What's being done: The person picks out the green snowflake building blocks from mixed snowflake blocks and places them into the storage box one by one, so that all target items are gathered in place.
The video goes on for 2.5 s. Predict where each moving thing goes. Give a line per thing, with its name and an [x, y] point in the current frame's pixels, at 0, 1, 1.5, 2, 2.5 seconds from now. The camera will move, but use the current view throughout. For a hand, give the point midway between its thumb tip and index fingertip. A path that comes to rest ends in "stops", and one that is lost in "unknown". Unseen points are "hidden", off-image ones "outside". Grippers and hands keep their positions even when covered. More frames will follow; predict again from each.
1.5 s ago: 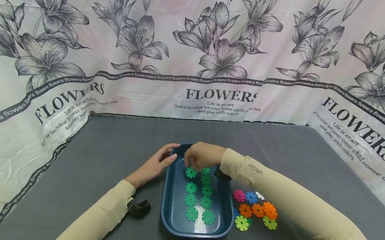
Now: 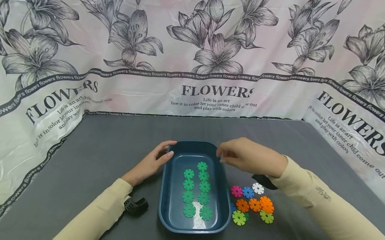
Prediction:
green snowflake block: [246, 217] [248, 214] [248, 212] [219, 160] [189, 160]
right hand: [221, 160] [243, 215] [249, 209] [220, 156] [191, 156]

